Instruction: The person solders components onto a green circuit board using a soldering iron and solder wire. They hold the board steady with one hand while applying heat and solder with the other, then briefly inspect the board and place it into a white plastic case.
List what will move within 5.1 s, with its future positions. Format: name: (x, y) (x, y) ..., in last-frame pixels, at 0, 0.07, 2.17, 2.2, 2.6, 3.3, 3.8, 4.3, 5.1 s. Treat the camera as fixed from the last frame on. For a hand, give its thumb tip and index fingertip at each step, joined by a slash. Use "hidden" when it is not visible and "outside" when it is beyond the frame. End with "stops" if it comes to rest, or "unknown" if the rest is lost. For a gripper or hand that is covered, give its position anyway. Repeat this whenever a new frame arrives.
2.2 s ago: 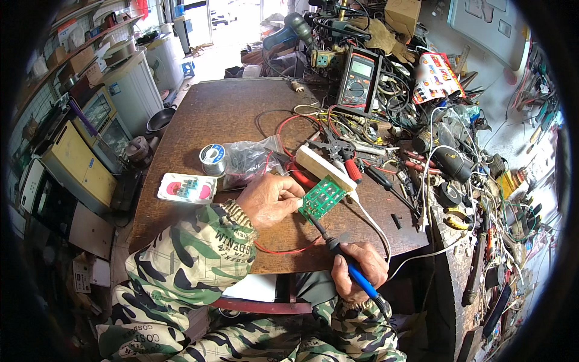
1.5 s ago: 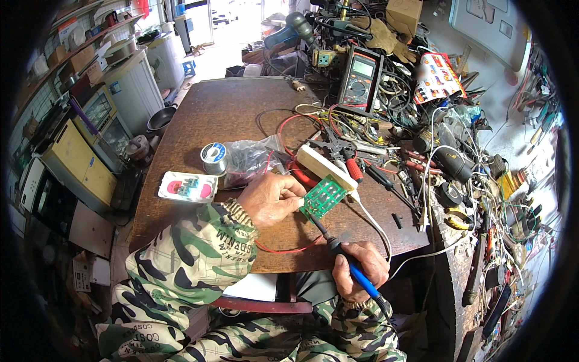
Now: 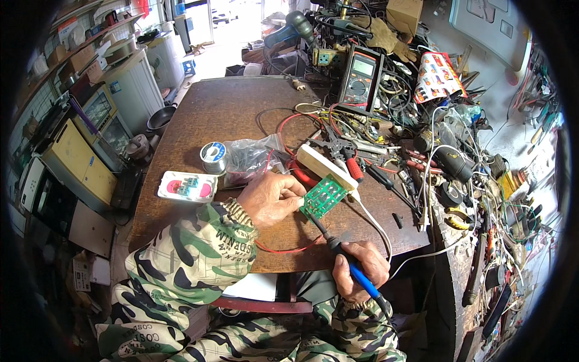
green circuit board: (323, 197) (323, 197) (323, 199) (323, 199) (322, 197) (334, 201) stops
blue-handled soldering iron: (348, 262) hidden (351, 262) (351, 261) (372, 250) (382, 258) (372, 259) stops
left hand: (299, 202)/(302, 198) (299, 202)/(301, 197) (299, 202)/(302, 198) (299, 202)/(302, 198) (301, 195)/(303, 197) (329, 202)/(323, 199) stops

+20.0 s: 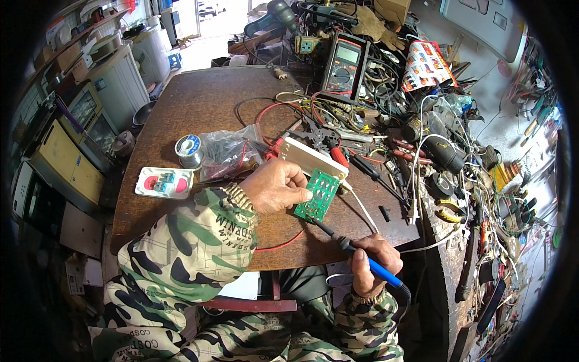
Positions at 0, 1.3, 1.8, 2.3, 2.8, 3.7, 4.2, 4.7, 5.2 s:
blue-handled soldering iron: (362, 257) (339, 262) (373, 256) (368, 259) (372, 257) (367, 256) (368, 256) (368, 256) (350, 261)
right hand: (355, 252)/(357, 244) (328, 246)/(335, 243) (371, 248)/(366, 237) (362, 247)/(361, 247) (363, 245)/(367, 245) (359, 247)/(362, 246) (360, 246)/(364, 246) (360, 247)/(364, 247) (337, 251)/(347, 246)

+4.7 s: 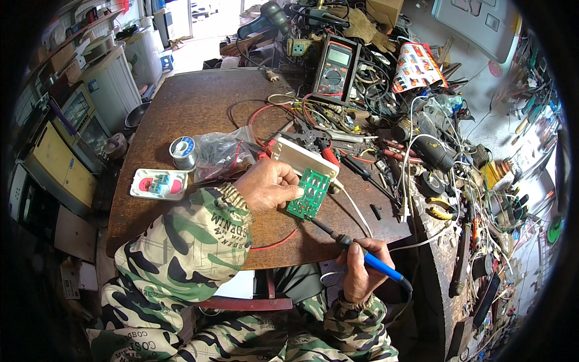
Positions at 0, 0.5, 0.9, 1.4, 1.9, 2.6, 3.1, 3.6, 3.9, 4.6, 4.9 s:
blue-handled soldering iron: (361, 253) (343, 258) (343, 255) (366, 255) (368, 250) (370, 243) (370, 243) (370, 244) (370, 244) (367, 249) (345, 264)
right hand: (353, 244)/(357, 245) (330, 248)/(340, 243) (331, 242)/(340, 238) (361, 244)/(360, 243) (360, 241)/(359, 240) (364, 235)/(361, 234) (363, 234)/(362, 235) (363, 235)/(361, 236) (363, 236)/(361, 236) (359, 241)/(359, 239) (331, 254)/(345, 245)

